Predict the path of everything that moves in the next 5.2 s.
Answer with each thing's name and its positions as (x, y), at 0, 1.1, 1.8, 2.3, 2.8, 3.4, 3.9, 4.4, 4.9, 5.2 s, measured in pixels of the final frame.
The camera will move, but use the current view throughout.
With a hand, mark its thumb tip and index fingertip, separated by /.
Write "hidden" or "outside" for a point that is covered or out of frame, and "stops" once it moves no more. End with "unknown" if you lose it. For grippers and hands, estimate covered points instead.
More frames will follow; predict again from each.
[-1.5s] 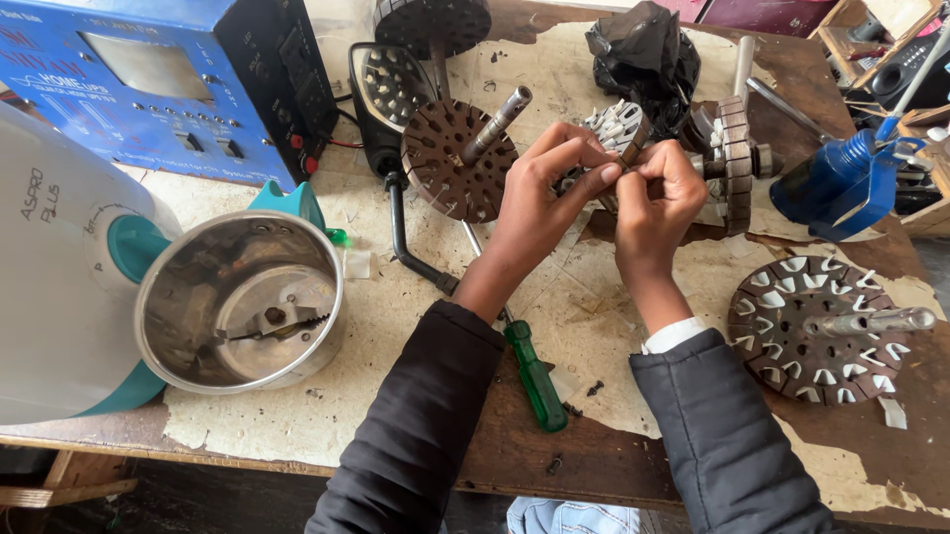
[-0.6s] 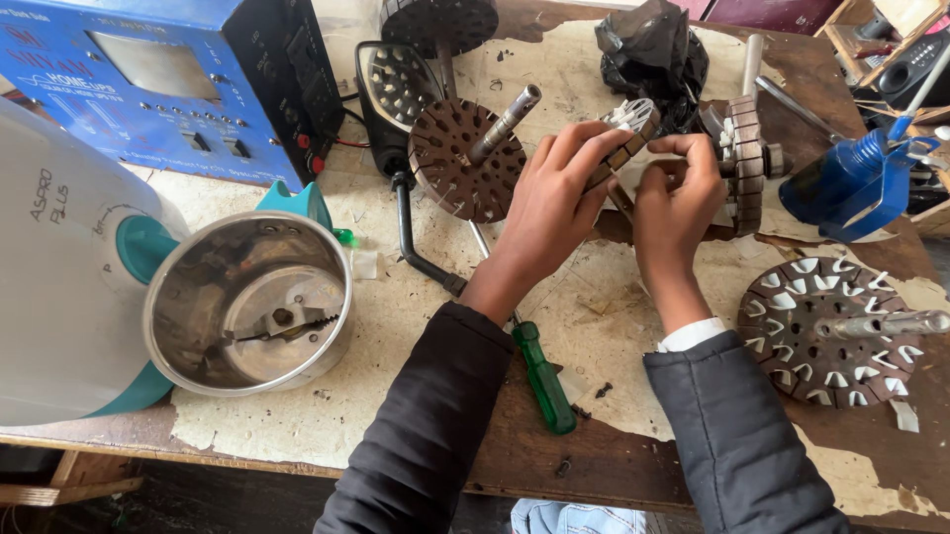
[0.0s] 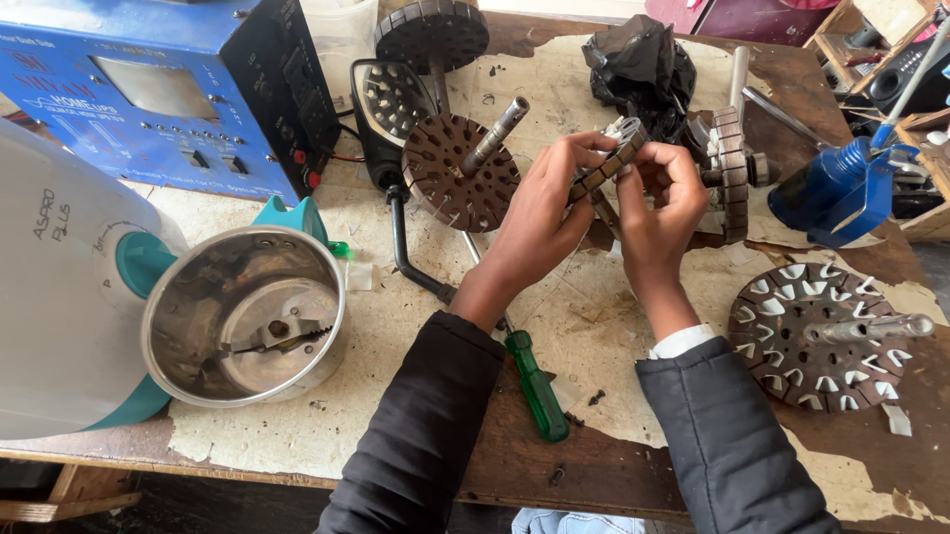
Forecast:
left hand: (577, 203)/(599, 152) (594, 164)/(593, 168) (596, 167)/(590, 175) (591, 167)/(584, 173) (598, 169)/(590, 172) (621, 194)/(598, 175) (625, 187)/(603, 159) (619, 187)/(601, 152) (611, 180)/(595, 151) (611, 171)/(592, 152)
right hand: (625, 165)/(630, 158) (604, 181)/(605, 189) (604, 194)/(605, 194) (603, 186)/(603, 189) (606, 191)/(596, 185) (615, 183)/(608, 186) (617, 177)/(610, 183) (617, 181)/(610, 177) (609, 173)/(609, 179) (603, 168)/(608, 181)

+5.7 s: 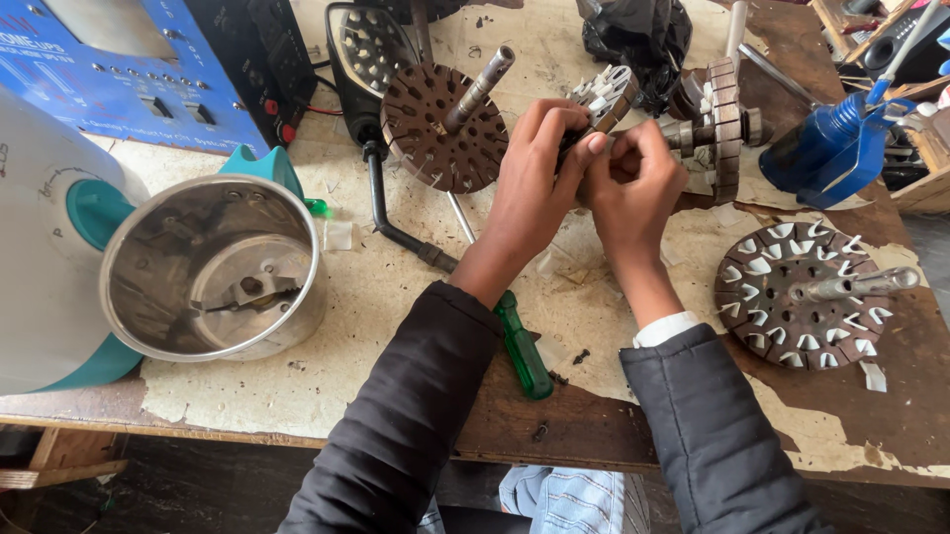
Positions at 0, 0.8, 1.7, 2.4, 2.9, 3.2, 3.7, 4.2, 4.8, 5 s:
slotted metal fan stator with shaft: (597, 113) (592, 128) (583, 142) (581, 139) (582, 141) (581, 139) (574, 138) (578, 137) (577, 145) (576, 145)
left hand: (601, 138)/(580, 124) (573, 117)/(588, 106) (580, 132)/(578, 129) (580, 127)/(572, 136) (579, 132)/(572, 142) (584, 125)/(571, 135) (567, 168)/(574, 124) (591, 143)/(586, 108) (576, 126)/(583, 119) (577, 125)/(582, 125)
right hand: (589, 131)/(611, 159) (589, 143)/(596, 135) (584, 151)/(593, 154) (580, 150)/(589, 152) (587, 147)/(598, 156) (592, 155)/(607, 167) (638, 158)/(648, 165) (604, 140)/(612, 138) (593, 155)/(592, 153) (597, 150)/(591, 148)

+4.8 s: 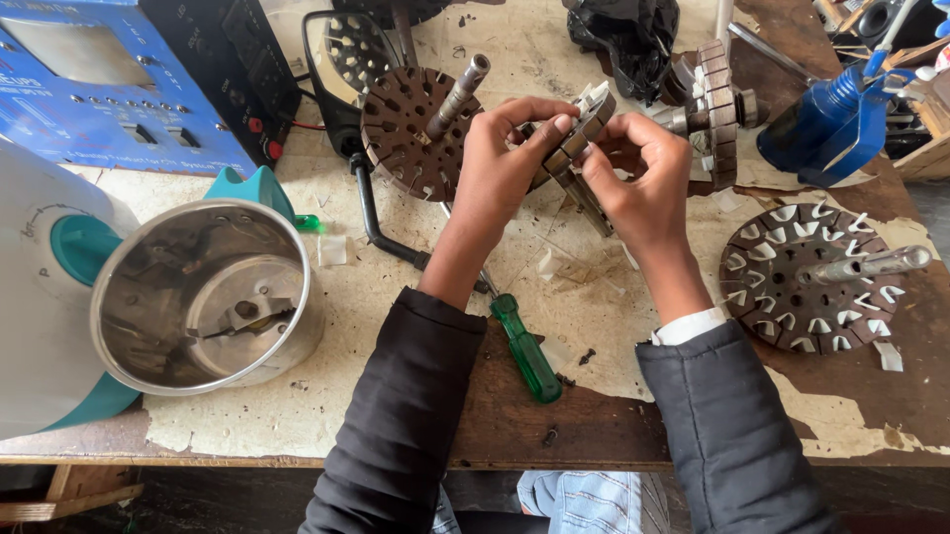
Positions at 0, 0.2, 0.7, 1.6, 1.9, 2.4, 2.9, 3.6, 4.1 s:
left hand: (568, 119)/(575, 111) (569, 118)/(574, 117) (569, 118)/(570, 128) (574, 118)/(581, 104) (569, 128)/(574, 106) (571, 126)/(564, 93) (560, 124)/(571, 104) (564, 122)/(567, 117) (553, 145)/(577, 120)
right hand: (588, 147)/(586, 145) (591, 142)/(584, 140) (580, 143)/(580, 146) (600, 153)/(597, 137) (586, 143)/(585, 138) (591, 141)/(592, 127) (590, 139)/(589, 122) (596, 144)/(589, 145) (597, 136)/(588, 146)

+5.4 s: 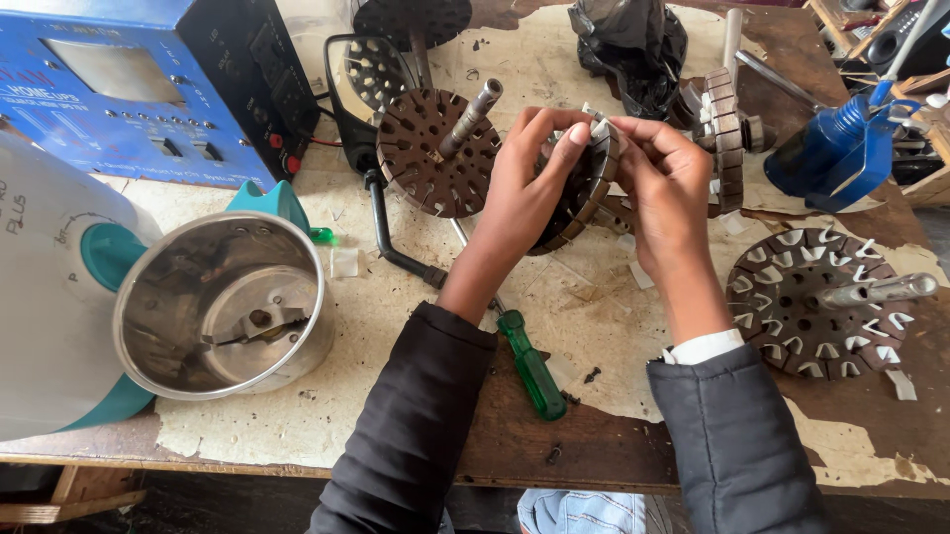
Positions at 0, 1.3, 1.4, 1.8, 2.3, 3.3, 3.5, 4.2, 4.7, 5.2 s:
slotted metal fan stator with shaft: (576, 187) (589, 188) (589, 189) (588, 189) (590, 195) (589, 197) (589, 196) (586, 198) stops
left hand: (582, 129)/(588, 123) (606, 144)/(597, 140) (603, 145)/(595, 144) (607, 149)/(595, 143) (610, 153)/(607, 141) (611, 156)/(611, 142) (612, 158)/(610, 147) (612, 147)/(595, 155) (611, 155)/(599, 163) (624, 143)/(591, 167)
right hand: (620, 137)/(610, 123) (641, 146)/(634, 150) (640, 148)/(630, 149) (642, 149)/(624, 141) (641, 156)/(636, 148) (637, 156)/(636, 153) (642, 160)/(640, 156) (638, 157)/(637, 158) (638, 168)/(640, 160) (638, 166)/(638, 160)

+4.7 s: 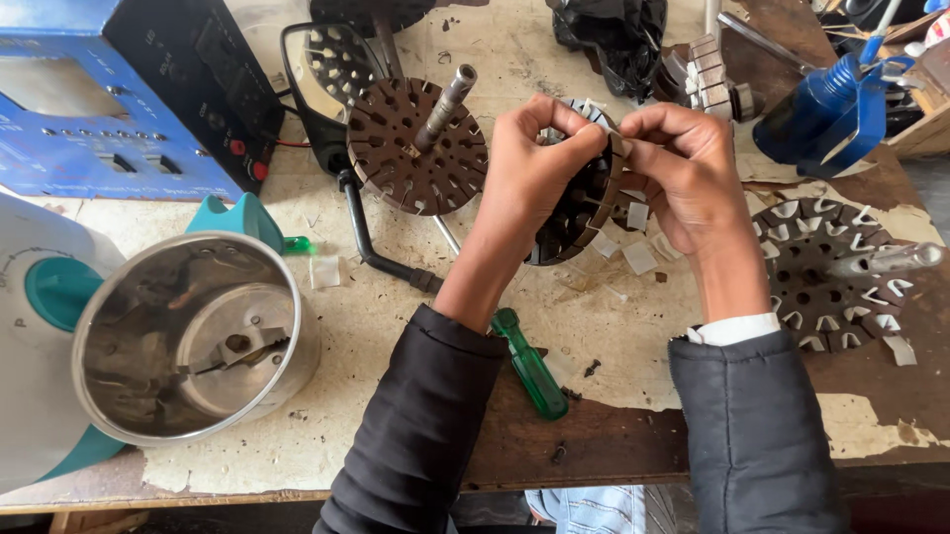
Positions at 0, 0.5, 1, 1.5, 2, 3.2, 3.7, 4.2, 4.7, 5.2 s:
left hand: (596, 133)/(583, 142) (608, 120)/(576, 147) (597, 113)/(576, 124) (595, 122)/(583, 120) (597, 126)/(588, 116) (603, 142)/(612, 127) (602, 127)/(608, 119) (607, 129)/(606, 136) (616, 130)/(606, 90) (571, 110)/(566, 99)
right hand: (624, 145)/(625, 135) (624, 142)/(623, 136) (623, 129)/(615, 130) (614, 136)/(612, 129) (611, 146)/(616, 138) (618, 152)/(624, 146) (624, 145)/(624, 140) (692, 122)/(688, 132) (614, 141)/(610, 88) (605, 126)/(593, 105)

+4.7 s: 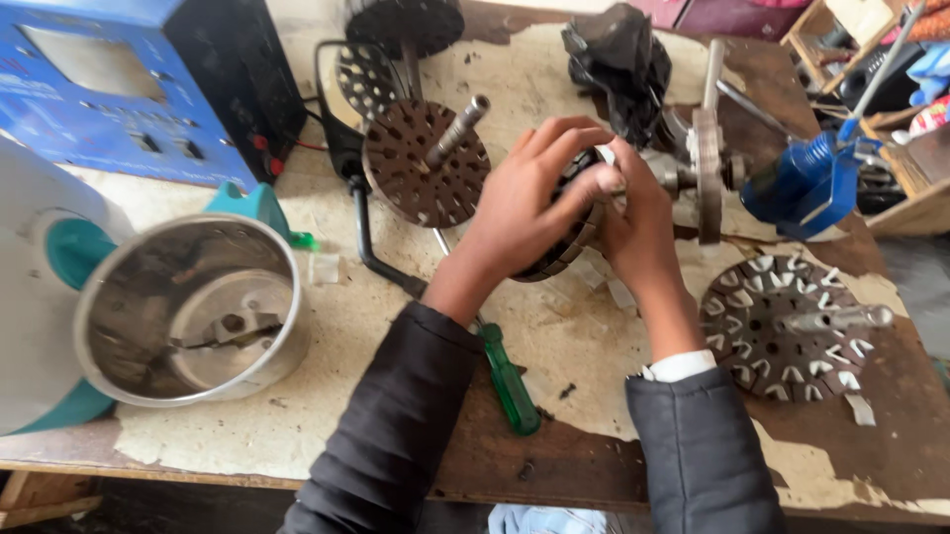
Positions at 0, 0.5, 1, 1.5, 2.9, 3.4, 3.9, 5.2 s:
slotted metal fan stator with shaft: (561, 212) (560, 209) (566, 217) (566, 218) (562, 225) (563, 230) (567, 236) (577, 245)
left hand: (613, 172)/(607, 135) (574, 149)/(570, 139) (584, 149)/(570, 149) (585, 154)/(575, 157) (581, 158)/(597, 148) (586, 157)/(595, 154) (593, 154)/(599, 156) (598, 174)/(604, 168)
right hand: (612, 183)/(612, 134) (604, 168)/(595, 148) (607, 166)/(597, 162) (611, 165)/(601, 166) (614, 173)/(616, 160) (607, 172)/(621, 164) (609, 171)/(642, 164) (619, 181)/(640, 167)

